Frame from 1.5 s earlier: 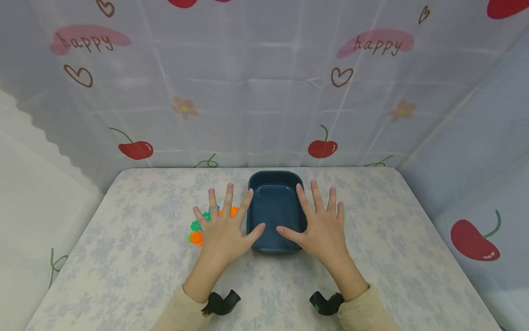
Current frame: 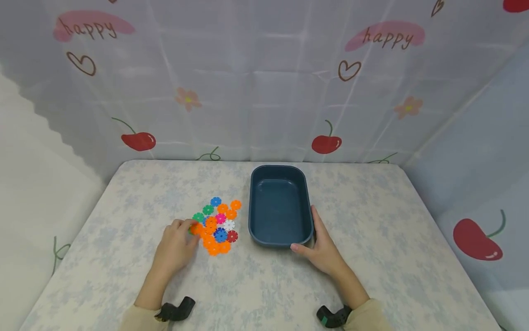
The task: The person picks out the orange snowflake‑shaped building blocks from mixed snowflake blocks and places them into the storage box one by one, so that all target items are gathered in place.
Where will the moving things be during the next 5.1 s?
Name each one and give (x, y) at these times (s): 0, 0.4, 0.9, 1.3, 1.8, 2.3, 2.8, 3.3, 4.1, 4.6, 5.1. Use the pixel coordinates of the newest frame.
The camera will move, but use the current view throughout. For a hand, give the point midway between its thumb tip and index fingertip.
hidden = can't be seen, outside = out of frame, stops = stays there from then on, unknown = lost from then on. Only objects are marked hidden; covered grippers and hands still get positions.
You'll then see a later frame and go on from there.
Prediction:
orange snowflake block: (197, 229) (196, 227) (196, 226) (195, 223) (196, 223) (219, 205) (262, 188) (282, 174) (288, 183) (286, 188) (287, 190)
left hand: (201, 229) (199, 228) (199, 226) (199, 223) (201, 224) (223, 207) (265, 189) (286, 175) (292, 183) (290, 187) (290, 189)

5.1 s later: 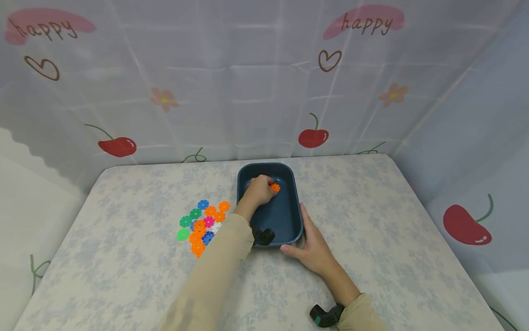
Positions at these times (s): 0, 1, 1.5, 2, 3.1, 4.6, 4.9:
orange snowflake block: (197, 246) (197, 246) (197, 246) (198, 247) (196, 244) (195, 235) (205, 221)
left hand: (278, 186) (241, 211) (200, 241) (200, 237) (202, 244) (202, 237) (212, 225)

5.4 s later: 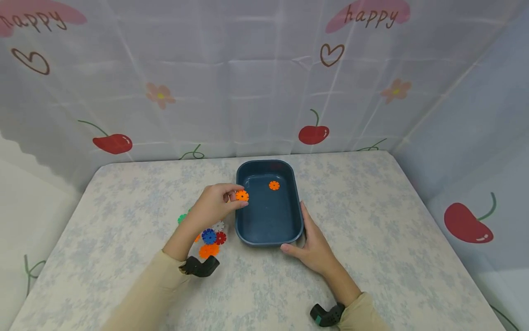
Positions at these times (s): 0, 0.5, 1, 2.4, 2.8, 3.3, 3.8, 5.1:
orange snowflake block: (242, 196) (268, 188) (275, 188) (278, 199) stops
left hand: (249, 198) (274, 189) (281, 188) (278, 194) (229, 195) (222, 205) (228, 205) (227, 203)

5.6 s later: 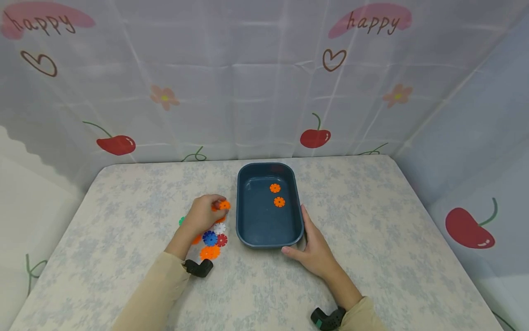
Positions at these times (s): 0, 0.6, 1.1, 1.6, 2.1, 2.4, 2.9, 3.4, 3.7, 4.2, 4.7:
orange snowflake block: (224, 205) (221, 207) (224, 195) (255, 197) (274, 208) (274, 213) (278, 219) stops
left hand: (230, 206) (228, 208) (231, 196) (261, 199) (279, 210) (280, 215) (284, 220) (281, 213) (245, 217) (200, 239) (203, 241)

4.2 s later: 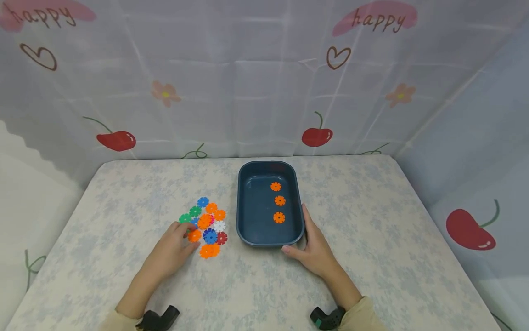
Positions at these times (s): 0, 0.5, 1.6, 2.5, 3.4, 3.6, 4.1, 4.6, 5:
orange snowflake block: (195, 235) (197, 236) (197, 236) (210, 225) (267, 223) (271, 225) (274, 229) (281, 234) (283, 232)
left hand: (200, 237) (203, 239) (207, 237) (219, 227) (274, 226) (279, 228) (281, 234) (287, 237) (291, 233)

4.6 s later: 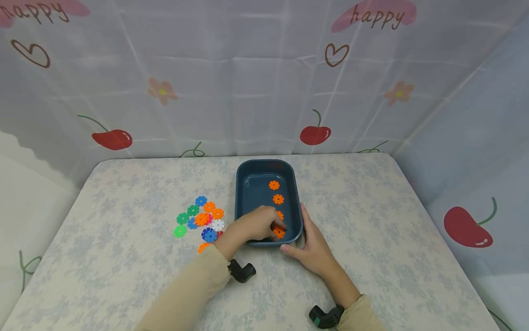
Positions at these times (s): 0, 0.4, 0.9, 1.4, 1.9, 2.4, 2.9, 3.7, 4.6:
orange snowflake block: (202, 220) (202, 220) (202, 220) (202, 220) (202, 221) (202, 219) (226, 198) (262, 185) (260, 192)
left hand: (286, 235) (289, 232) (267, 212) (203, 217) (205, 222) (205, 219) (230, 199) (266, 186) (264, 193)

